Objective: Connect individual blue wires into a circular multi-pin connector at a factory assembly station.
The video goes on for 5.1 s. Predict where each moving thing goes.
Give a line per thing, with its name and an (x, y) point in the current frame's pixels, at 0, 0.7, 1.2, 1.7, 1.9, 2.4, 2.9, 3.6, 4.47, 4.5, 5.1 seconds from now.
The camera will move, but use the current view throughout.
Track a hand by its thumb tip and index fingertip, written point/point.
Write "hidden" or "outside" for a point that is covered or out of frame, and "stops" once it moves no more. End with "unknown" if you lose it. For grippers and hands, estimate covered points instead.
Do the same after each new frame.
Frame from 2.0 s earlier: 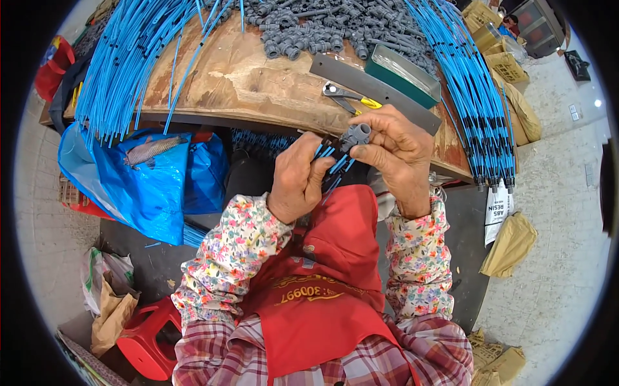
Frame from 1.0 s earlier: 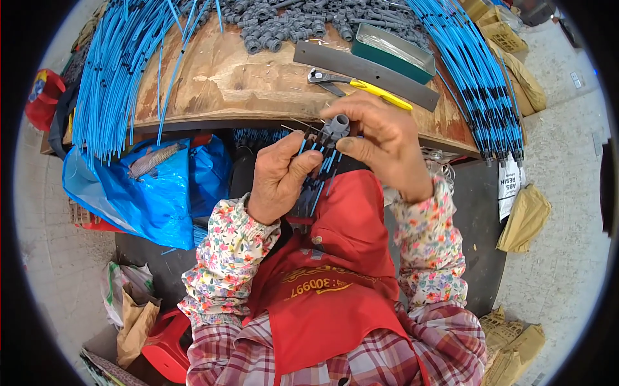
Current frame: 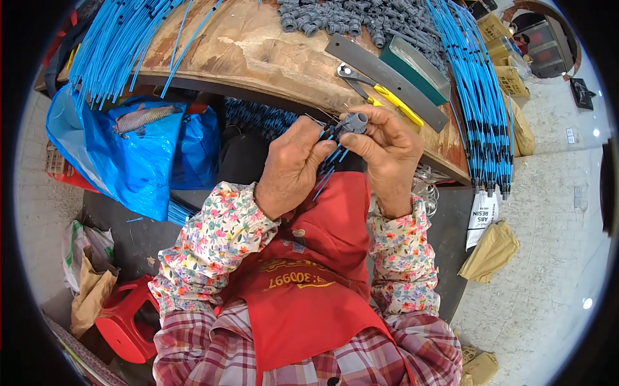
bundle of blue rods with gray circular connector: (339, 145) (341, 154) (348, 149) (351, 156) (352, 156) (359, 157) (358, 163) (357, 164) (315, 137) (309, 135) (276, 120)
left hand: (332, 145)/(330, 134) (336, 151)/(326, 147) (338, 154)/(331, 145) (350, 165)/(346, 150) (347, 165)/(343, 154) (344, 150)/(344, 146) (347, 160)/(348, 155) (345, 160)/(346, 156) (330, 138)/(318, 109) (325, 135)/(312, 105) (287, 119)/(281, 105)
right hand: (343, 135)/(352, 111) (352, 141)/(354, 113) (356, 137)/(365, 110) (355, 147)/(372, 122) (361, 143)/(371, 116) (373, 143)/(377, 117) (377, 150)/(374, 120) (380, 151)/(375, 122) (310, 123)/(318, 99) (307, 120)/(316, 97) (249, 156)/(302, 102)

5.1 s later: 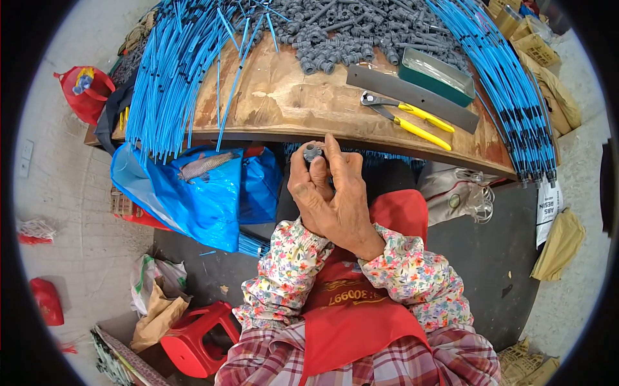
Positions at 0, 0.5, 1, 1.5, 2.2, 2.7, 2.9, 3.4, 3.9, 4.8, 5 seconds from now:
bundle of blue rods with gray circular connector: (313, 157) (294, 168) (268, 184) (268, 186) (273, 185) (282, 188) (278, 188) (283, 188) (284, 189) (314, 171) (307, 191)
left hand: (321, 155)/(318, 143) (281, 157)/(294, 153) (236, 162)/(258, 159) (236, 166)/(261, 163) (242, 168)/(270, 163) (280, 175)/(283, 167) (272, 176)/(277, 165) (279, 179)/(284, 169) (280, 178)/(289, 166) (302, 156)/(309, 140) (297, 162)/(305, 139)
right hand: (295, 191)/(333, 137) (274, 214)/(303, 151) (289, 209)/(283, 185) (285, 207)/(282, 189) (295, 200)/(289, 190) (305, 202)/(297, 191) (302, 207)/(294, 192) (305, 207)/(296, 191) (298, 193)/(301, 184) (321, 171)/(326, 151) (309, 174)/(314, 156)

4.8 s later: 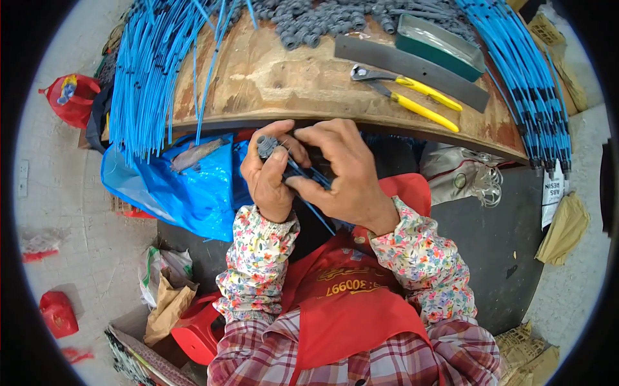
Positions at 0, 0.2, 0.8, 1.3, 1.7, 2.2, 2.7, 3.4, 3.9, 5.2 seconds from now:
bundle of blue rods with gray circular connector: (292, 168) (287, 191) (303, 176) (283, 173) (286, 174) (284, 171) (277, 174) (271, 181) (275, 173) (323, 174)
yellow-handled pliers: (398, 89) (398, 89) (398, 89) (398, 89) (398, 89) (390, 96) (411, 138) (327, 140) (320, 136) (388, 156)
left hand: (277, 153)/(286, 132) (272, 160)/(283, 131) (283, 141)/(288, 126) (256, 132)/(262, 123) (255, 131)/(263, 124) (257, 131)/(265, 123) (245, 132)/(255, 123) (247, 139)/(265, 123) (255, 131)/(270, 117) (328, 148)/(330, 129)
right hand: (301, 167)/(303, 145) (287, 172)/(291, 152) (306, 145)/(311, 134) (431, 108)/(445, 96) (442, 106)/(456, 94) (416, 125)/(425, 108) (398, 174)/(396, 169) (361, 156)/(336, 126) (355, 144)/(334, 117) (397, 225)/(388, 173)

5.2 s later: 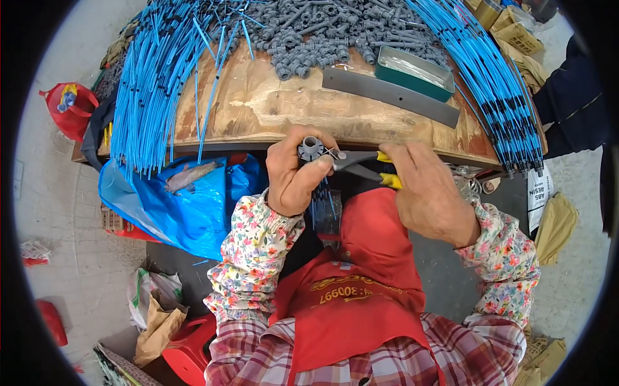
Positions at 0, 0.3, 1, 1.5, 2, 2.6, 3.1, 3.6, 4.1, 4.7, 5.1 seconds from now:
bundle of blue rods with gray circular connector: (320, 181) (323, 190) (313, 190) (314, 190) (318, 194) (323, 193) (313, 206) (321, 211) (318, 203) (324, 199) (324, 202)
yellow-handled pliers: (375, 165) (381, 203) (370, 191) (363, 201) (364, 214) (360, 225) (362, 240) (365, 237) (360, 232) (381, 214) (376, 222)
left hand: (325, 158)/(325, 144) (334, 183)/(337, 163) (323, 176)/(325, 160) (323, 180)/(329, 165) (327, 185)/(333, 171) (335, 186)/(338, 175) (325, 218)/(326, 201) (328, 223)/(335, 208) (331, 214)/(326, 202) (344, 203)/(342, 186) (336, 211)/(341, 197)
right hand: (386, 227)/(376, 181) (394, 233)/(392, 204) (389, 225)/(388, 193) (386, 247)/(371, 214) (385, 243)/(386, 236) (375, 244)/(381, 251) (390, 251)/(366, 266) (396, 248)/(370, 266) (388, 238)/(377, 260) (391, 242)/(402, 209) (406, 263)/(397, 245)

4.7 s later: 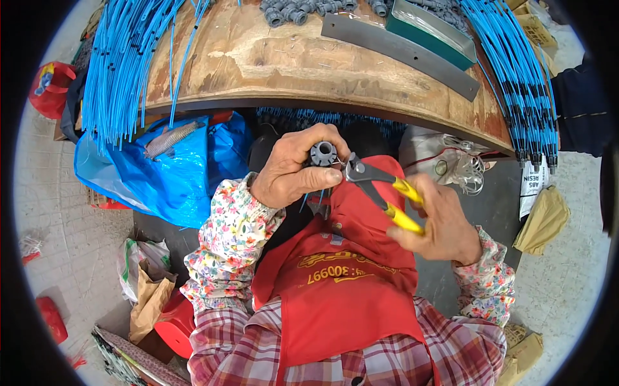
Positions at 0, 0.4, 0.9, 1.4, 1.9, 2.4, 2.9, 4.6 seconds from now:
bundle of blue rods with gray circular connector: (320, 169) (319, 173) (319, 169) (318, 169) (312, 169) (316, 168) (318, 175) (320, 183)
yellow-handled pliers: (389, 193) (385, 205) (380, 200) (385, 186) (366, 210) (377, 187) (376, 205) (367, 222)
left hand: (346, 177)/(342, 153) (336, 187)/(341, 166) (340, 177)/(343, 155) (334, 181)/(340, 157) (321, 184)/(335, 160) (336, 179)/(342, 155) (334, 188)/(345, 163) (334, 193)/(343, 176)
right hand: (393, 223)/(411, 187) (413, 255)/(401, 229) (391, 246)/(400, 208) (392, 227)/(414, 192) (391, 251)/(391, 227) (389, 224)/(402, 192) (391, 244)/(392, 224) (390, 236)/(378, 253)

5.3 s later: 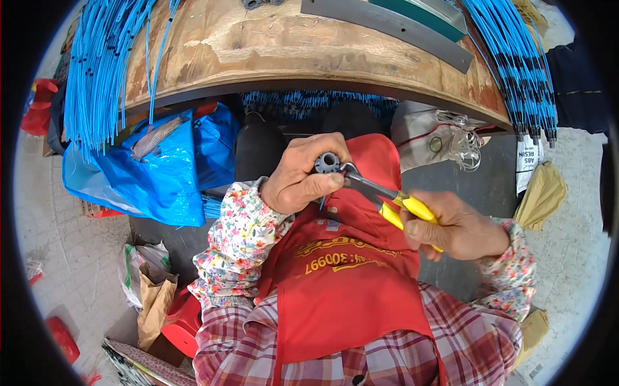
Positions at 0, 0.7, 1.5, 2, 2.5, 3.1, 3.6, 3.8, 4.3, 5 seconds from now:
bundle of blue rods with gray circular connector: (326, 171) (304, 168) (302, 167) (318, 164) (270, 149) (143, 144) (304, 178) (386, 175) (429, 145) (349, 149)
yellow-handled pliers: (389, 201) (366, 185) (344, 184) (376, 179) (370, 99) (374, 44) stops
left hand: (340, 179)/(339, 164) (298, 143)/(324, 149) (289, 130)/(311, 139) (324, 138)/(334, 148) (290, 129)/(285, 113) (43, 138)/(49, 121) (151, 114)/(163, 117) (221, 114)/(238, 116) (361, 209)/(327, 162) (322, 165)/(323, 161)
right hand: (403, 226)/(406, 227) (381, 208)/(387, 212) (347, 211)/(353, 201) (382, 204)/(383, 197) (380, 140)/(391, 118) (314, 224)/(311, 214) (353, 242)/(364, 142) (414, 226)/(429, 144) (358, 170)/(369, 158) (325, 182)/(336, 136)

